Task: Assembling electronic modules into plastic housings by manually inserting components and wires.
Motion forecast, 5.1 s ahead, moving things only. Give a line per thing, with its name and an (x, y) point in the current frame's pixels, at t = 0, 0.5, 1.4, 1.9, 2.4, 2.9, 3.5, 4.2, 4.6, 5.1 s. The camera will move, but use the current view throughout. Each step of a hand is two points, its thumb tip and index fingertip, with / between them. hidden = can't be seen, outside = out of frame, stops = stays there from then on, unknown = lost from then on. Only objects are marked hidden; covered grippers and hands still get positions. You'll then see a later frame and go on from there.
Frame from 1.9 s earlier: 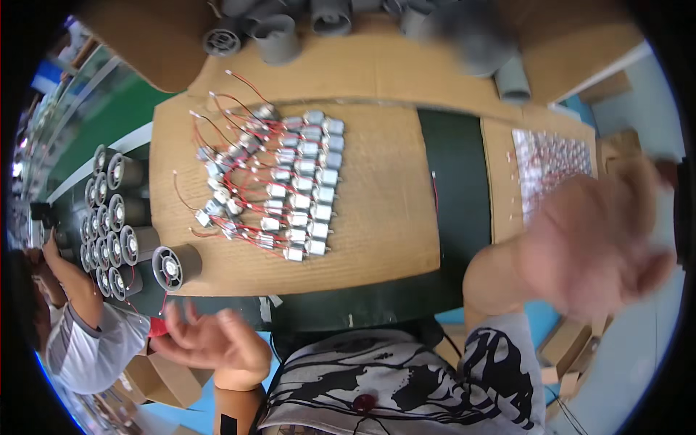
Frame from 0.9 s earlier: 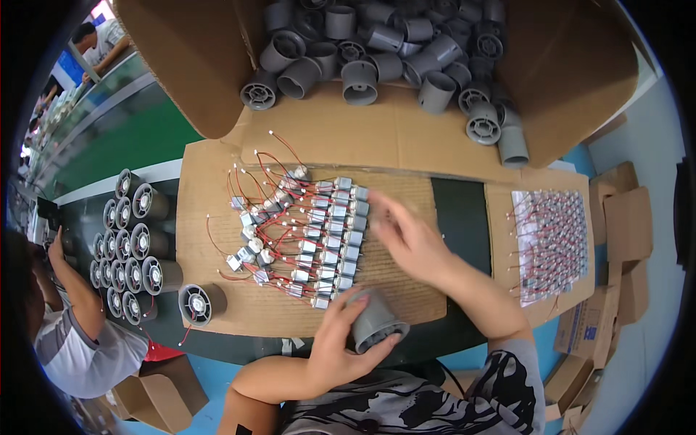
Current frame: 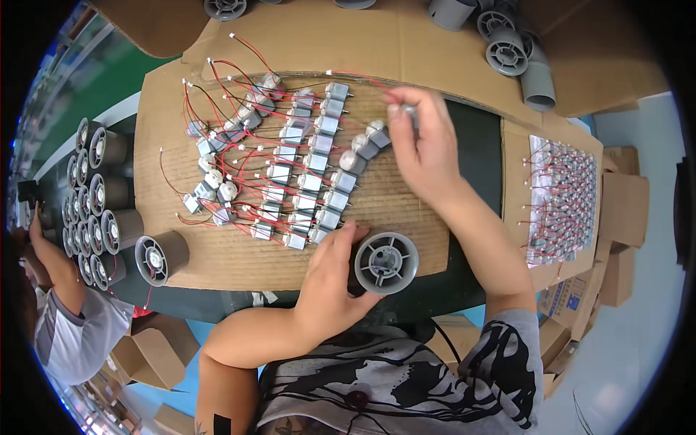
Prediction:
gray cylindrical plastic housing: (385, 263) (376, 253) (375, 240) (379, 244) (310, 307) (192, 272) stops
gray cylindrical plastic housing: outside outside outside outside outside outside outside (333, 239) (384, 262) (380, 260)
small motor with red wires: (407, 113) (457, 247) (412, 246) (388, 246) (309, 308) (188, 274) stops
small motor with red wires: (351, 131) (351, 131) (351, 131) (351, 131) (351, 131) (400, 62) hidden hidden (449, 245) (453, 246)
left hand: (383, 287)/(349, 219) (370, 283)/(345, 224) (366, 280)/(350, 241) (372, 285)/(351, 234) (336, 313)/(283, 273) (229, 289)/(160, 314) (309, 283)/(208, 307) (363, 276)/(329, 213) (386, 292)/(383, 241) (382, 287)/(351, 230)
right hand: (393, 105)/(391, 96) (440, 278)/(424, 267) (417, 251)/(400, 225) (396, 269)/(389, 242) (407, 169)/(391, 138) (366, 73)/(380, 58) outside (378, 304)/(368, 294) (431, 283)/(415, 277) (432, 275)/(421, 262)

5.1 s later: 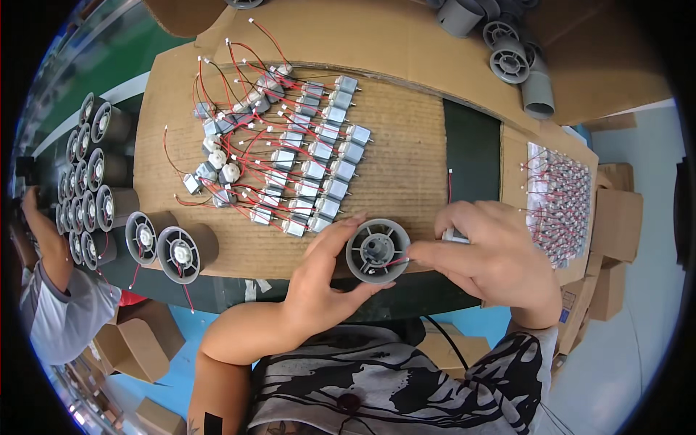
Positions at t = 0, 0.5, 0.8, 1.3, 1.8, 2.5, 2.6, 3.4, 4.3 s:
gray cylindrical plastic housing: (378, 251) (377, 251) (378, 250) (377, 247) (378, 245) (387, 224) (387, 224) (378, 249) (202, 245)
small motor with red wires: (455, 236) (447, 233) (442, 232) hidden hidden hidden hidden hidden (201, 245)
left hand: (378, 281)/(351, 217) (379, 282)/(354, 223) (379, 284)/(349, 221) (378, 282)/(345, 219) (372, 280)/(346, 221) (348, 267)/(347, 263) (347, 267)/(346, 265) (371, 289)/(352, 237) (237, 282)/(202, 278)
right hand: (431, 266)/(422, 251) (424, 265)/(418, 251) (428, 260)/(419, 250) (423, 264)/(412, 255) (419, 265)/(406, 254) (411, 235)/(397, 209) (417, 232)/(403, 206) (386, 267)/(387, 245) (339, 20)/outside

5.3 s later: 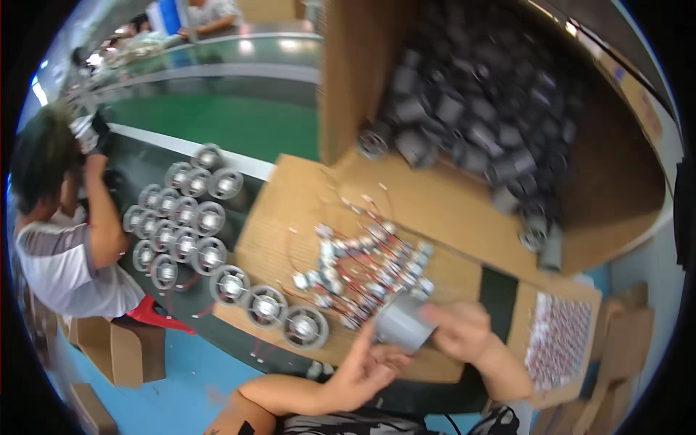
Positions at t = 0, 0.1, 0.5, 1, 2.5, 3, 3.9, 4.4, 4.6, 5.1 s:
gray cylindrical plastic housing: (405, 323) (393, 340) (414, 378) (416, 371) (435, 358) (437, 356) (428, 366) (433, 377) (434, 381) (430, 382)
small motor with red wires: (430, 283) (430, 283) (424, 286) hidden hidden (440, 351) (431, 373) hidden hidden hidden
left hand: (390, 376)/(378, 321) (402, 360)/(380, 313) (405, 392)/(408, 344) (401, 389)/(406, 343) (397, 380)/(397, 375) (399, 387)/(394, 387) (386, 391)/(389, 383) (423, 396)/(431, 358) stops
right hand: (437, 322)/(422, 311) (430, 352)/(413, 344) (419, 305)/(432, 280) (477, 340)/(476, 326) (436, 382)/(435, 371) (445, 373)/(443, 354) (425, 390)/(432, 370) (421, 404)/(430, 384) (427, 396)/(433, 384) (436, 390)/(434, 377)

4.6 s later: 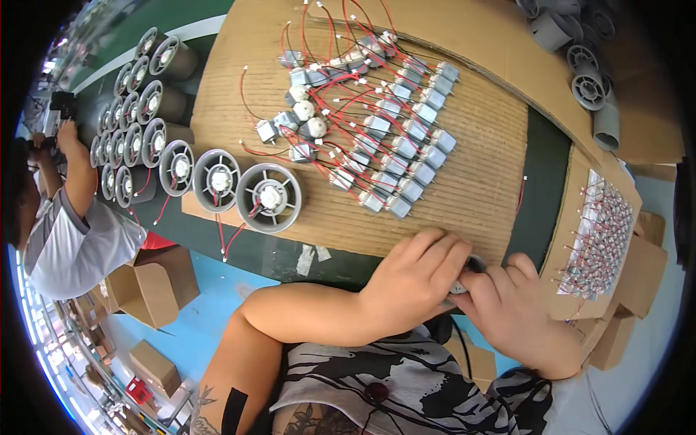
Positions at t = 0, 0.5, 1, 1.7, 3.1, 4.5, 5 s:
gray cylindrical plastic housing: (217, 181) (217, 181) (217, 181) (184, 127) (188, 79) stops
gray cylindrical plastic housing: (270, 198) (270, 198) (270, 198) (216, 154) (196, 120) stops
gray cylindrical plastic housing: (468, 277) (462, 277) (298, 253) (179, 190) (176, 177) stops
gray cylindrical plastic housing: hidden hidden outside outside (411, 213) (386, 224) (395, 206)
gray housing with wired motor: (178, 167) (178, 167) (178, 167) (148, 138) (155, 133) stops
small motor with red wires: (219, 181) (219, 181) (219, 181) (185, 129) (182, 76) stops
small motor with red wires: (270, 197) (270, 197) (270, 197) (218, 159) (190, 118) stops
small motor with red wires: hidden hidden (294, 252) (179, 190) (170, 176) stops
left hand: (449, 294)/(466, 239) (453, 292)/(465, 238) (334, 259)/(265, 214) (216, 189)/(140, 201) (404, 257)/(376, 201) (408, 256)/(347, 188) (417, 254)/(366, 167)
right hand: (456, 295)/(465, 277) (469, 287)/(466, 268) (485, 254)/(483, 228) (237, 185)/(209, 166) (448, 216)/(452, 197) (459, 263)/(471, 227) (435, 230)/(448, 214)

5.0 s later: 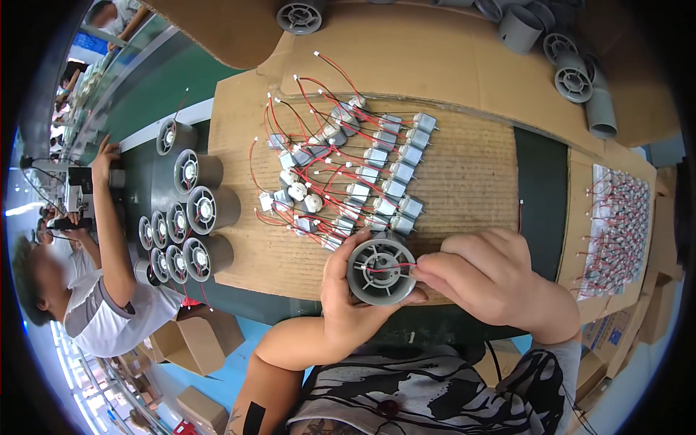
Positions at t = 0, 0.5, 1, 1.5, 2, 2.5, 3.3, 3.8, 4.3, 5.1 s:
gray cylindrical plastic housing: (196, 172) (196, 172) (196, 172) (196, 172) (196, 172) (196, 172) (196, 172) (196, 172) (228, 158) hidden
gray cylindrical plastic housing: (206, 257) (206, 257) (206, 257) (206, 257) (206, 257) (206, 257) (206, 257) (206, 257) (195, 204) hidden
gray cylindrical plastic housing: (382, 270) (394, 265) (393, 264) (422, 250) (414, 263) (424, 264) (415, 310) (236, 271) (215, 241) hidden
gray housing with wired motor: (178, 222) (178, 222) (178, 222) (178, 222) (178, 222) (178, 222) (178, 222) (178, 222) (174, 172) hidden
small motor with red wires: (189, 172) (189, 172) (189, 172) (189, 172) (189, 172) (189, 172) (189, 172) (189, 172) (224, 159) hidden
small motor with red wires: (199, 258) (199, 258) (199, 258) (199, 258) (199, 258) (199, 258) (199, 258) (199, 258) (192, 207) hidden
small motor with red wires: hidden hidden hidden (446, 244) (423, 275) (439, 277) (289, 277) (234, 272) (212, 242) hidden
left hand: (418, 298)/(356, 236) (418, 299)/(362, 235) (419, 299)/(361, 235) (395, 279)/(384, 280) (386, 277)/(365, 303) (407, 293)/(387, 289) (422, 309)/(408, 286) (272, 267)/(186, 302) (243, 253)/(163, 260) (215, 220)/(158, 250)
right hand: (425, 281)/(431, 268) (431, 288)/(436, 276) (427, 281)/(431, 268) (453, 260)/(444, 230) (423, 290)/(431, 268) (433, 300)/(437, 271) (422, 307)/(407, 267) (261, 276)/(223, 210) (170, 109)/(188, 108) (194, 164)/(178, 127)

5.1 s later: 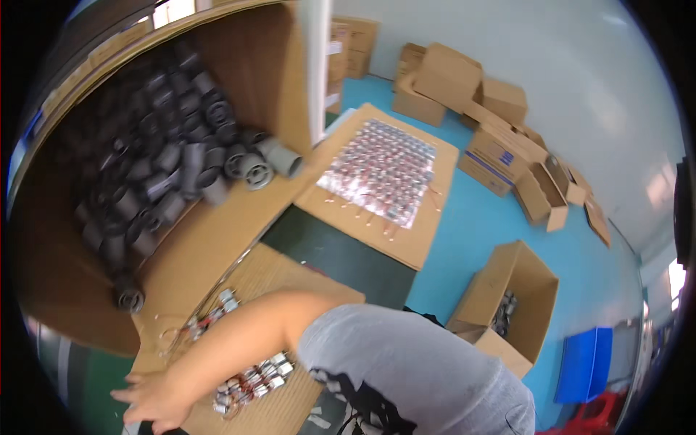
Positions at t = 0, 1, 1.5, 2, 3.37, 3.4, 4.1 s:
gray cylindrical plastic housing: hidden hidden (173, 250) (163, 314) stops
left hand: outside (303, 373)/(284, 367) (322, 373)/(296, 363) (297, 378)/(266, 376) (276, 375)/(252, 371) (277, 375)/(254, 370) (289, 333)/(266, 316)
right hand: (162, 432)/(133, 419) (195, 97)/(202, 93) (145, 193)/(140, 183) (125, 158)/(124, 153) (350, 303)/(338, 277) (357, 305)/(346, 280) (378, 302)/(364, 288)

